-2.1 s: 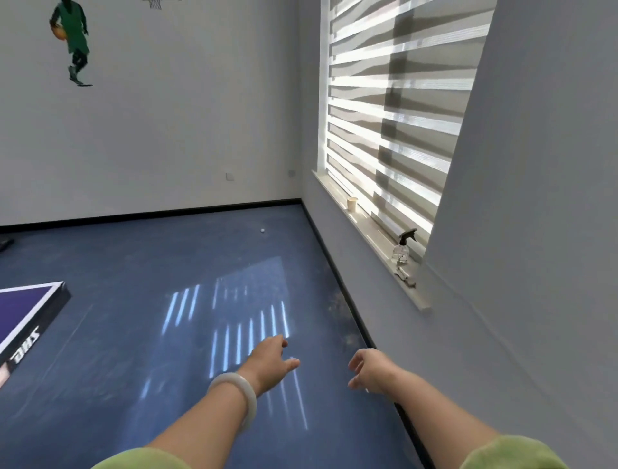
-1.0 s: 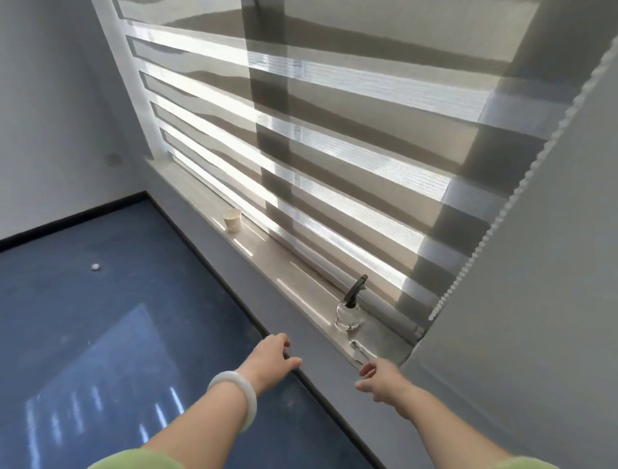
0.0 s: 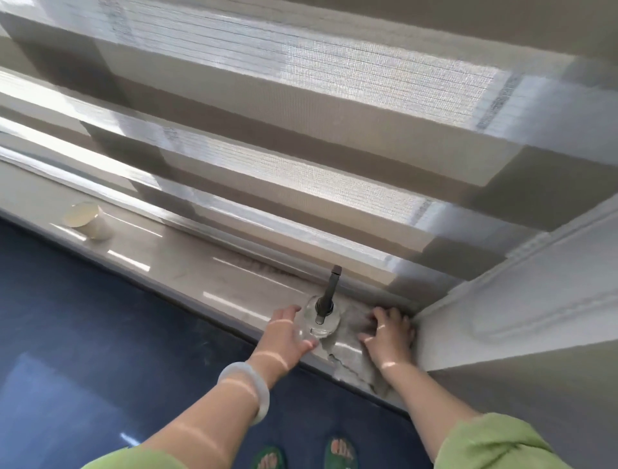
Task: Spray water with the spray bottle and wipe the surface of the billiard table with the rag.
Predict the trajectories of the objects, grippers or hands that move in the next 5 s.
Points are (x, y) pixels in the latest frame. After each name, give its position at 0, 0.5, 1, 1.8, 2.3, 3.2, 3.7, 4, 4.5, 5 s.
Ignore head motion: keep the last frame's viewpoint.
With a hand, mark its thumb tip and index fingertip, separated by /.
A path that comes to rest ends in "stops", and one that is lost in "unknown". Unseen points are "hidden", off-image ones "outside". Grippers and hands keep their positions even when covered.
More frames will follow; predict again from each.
clear spray bottle with black trigger: (323, 311) (327, 312) (248, 374) outside hidden hidden hidden hidden hidden hidden
grey rag: (357, 344) (358, 360) (326, 356) outside hidden hidden hidden hidden hidden hidden
left hand: (316, 340)/(299, 307) (347, 319)/(334, 307) (270, 365)/(261, 368) outside unknown
right hand: (358, 334)/(367, 321) (356, 337)/(363, 324) (322, 354)/(328, 348) outside unknown

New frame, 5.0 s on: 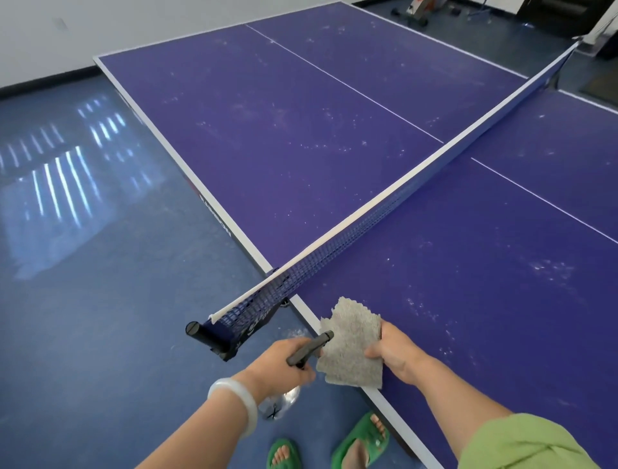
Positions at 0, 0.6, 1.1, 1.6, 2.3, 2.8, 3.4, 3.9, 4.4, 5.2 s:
clear spray bottle with black trigger: (288, 379) (285, 390) (295, 393) (290, 395) (295, 384) (286, 378) (282, 372) (279, 375) (274, 373) (329, 284)
grey rag: (351, 344) (349, 348) (348, 347) (349, 347) (349, 347) (379, 330) (345, 328) (376, 284) (387, 263) (362, 340)
left hand: (310, 370)/(323, 355) (307, 391)/(317, 375) (319, 391)/(332, 376) (315, 389)/(324, 373) (323, 377)/(325, 357) (314, 365)/(313, 346) (307, 355)/(302, 340) (301, 358)/(294, 343) (295, 356)/(290, 337) (354, 273)/(348, 252)
right hand: (365, 356)/(355, 328) (362, 359)/(354, 334) (363, 361)/(352, 335) (363, 360)/(353, 334) (361, 360)/(354, 333) (390, 335)/(382, 309) (336, 333)/(331, 309) (359, 285)/(360, 261) (368, 263)/(373, 244) (344, 357)/(342, 327)

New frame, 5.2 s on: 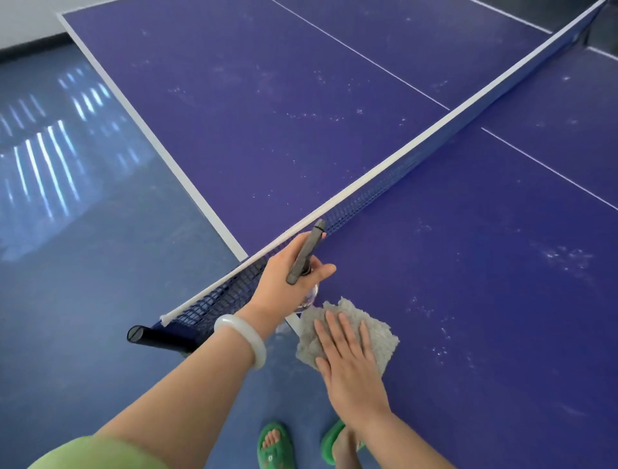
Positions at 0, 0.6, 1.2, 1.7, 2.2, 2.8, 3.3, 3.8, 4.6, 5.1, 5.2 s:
grey rag: (346, 338) (398, 335) (466, 333) (501, 345) (498, 280) (457, 218) (497, 266) (505, 350) (530, 415) (491, 428) (429, 387)
left hand: (333, 266)/(327, 241) (343, 271)/(332, 246) (347, 339)/(350, 323) (381, 287)/(370, 256) (378, 291)/(363, 269) (377, 292)/(362, 268) (378, 290)/(361, 268) (378, 291)/(361, 266) stops
right hand: (324, 357)/(324, 323) (377, 349)/(376, 316) (440, 326)/(450, 300) (476, 331)/(487, 312) (473, 271)/(491, 255) (432, 213)/(438, 195) (471, 256)/(487, 238) (474, 332)/(516, 320) (512, 381)/(550, 382) (473, 394)/(512, 395) (411, 364)/(439, 350)

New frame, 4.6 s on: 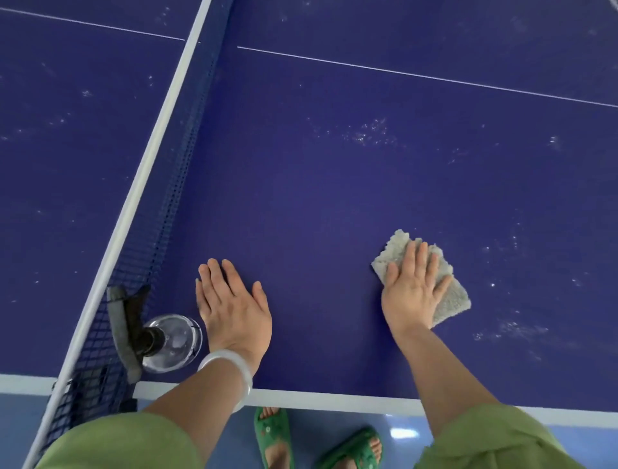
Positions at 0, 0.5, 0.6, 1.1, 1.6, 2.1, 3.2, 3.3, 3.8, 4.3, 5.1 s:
grey rag: (421, 278) (407, 314) (351, 328) (426, 353) (479, 359) (473, 343) (496, 288) (558, 306) (454, 240) (421, 249) (526, 363)
left hand: (253, 287)/(219, 269) (253, 286)/(220, 267) (253, 286)/(220, 267) (251, 286)/(221, 265) (392, 303)/(357, 263) stops
right hand: (397, 264)/(417, 242) (381, 300)/(404, 275) (325, 324)/(337, 290) (397, 350)/(407, 316) (454, 364)/(452, 326) (452, 352)/(445, 314) (478, 286)/(476, 256) (534, 290)/(552, 270) (435, 235)/(434, 210) (399, 243)/(408, 216) (497, 356)/(502, 326)

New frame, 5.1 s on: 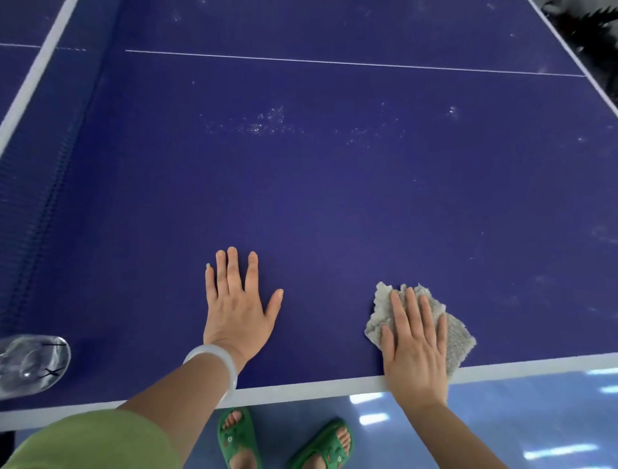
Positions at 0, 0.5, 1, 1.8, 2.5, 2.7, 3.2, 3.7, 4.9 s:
grey rag: (418, 329) (421, 334) (495, 341) (560, 299) (450, 249) (493, 229) (452, 304) (490, 337) (611, 331)
left hand: (277, 288)/(248, 257) (384, 265)/(363, 233) (392, 268)/(362, 238) (395, 266)/(362, 239) (392, 265)/(361, 239) (393, 265)/(363, 238) (388, 265)/(361, 238) (390, 267)/(361, 239) (509, 280)/(489, 248)
right hand: (390, 326)/(398, 296) (392, 340)/(395, 304) (465, 344)/(466, 309) (536, 279)/(553, 263) (430, 247)/(425, 223) (474, 225)/(469, 203) (427, 307)/(426, 276) (465, 344)/(460, 309) (582, 319)/(586, 294)

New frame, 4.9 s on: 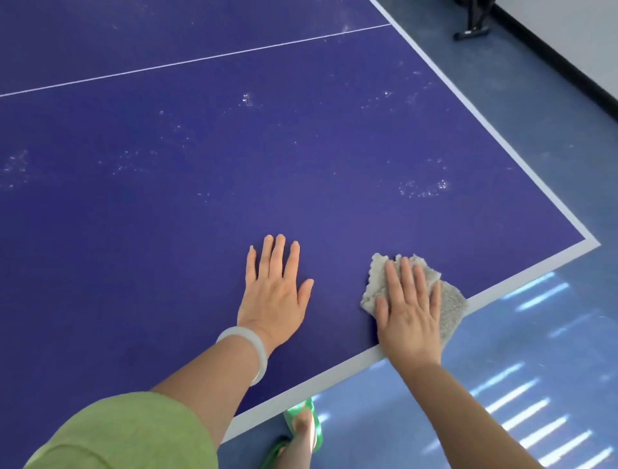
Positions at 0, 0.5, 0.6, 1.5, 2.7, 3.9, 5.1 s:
grey rag: (412, 299) (390, 279) (398, 284) (455, 235) (540, 201) (448, 155) (439, 163)
left hand: (306, 278)/(289, 246) (305, 278)/(290, 249) (306, 278)/(289, 248) (357, 238)/(330, 220) (383, 229)/(345, 216) stops
right hand: (384, 297)/(391, 264) (370, 291)/(361, 257) (382, 301)/(364, 270) (431, 233)/(433, 208) (517, 204)/(508, 184) (436, 161)/(420, 143) (420, 165)/(414, 144)

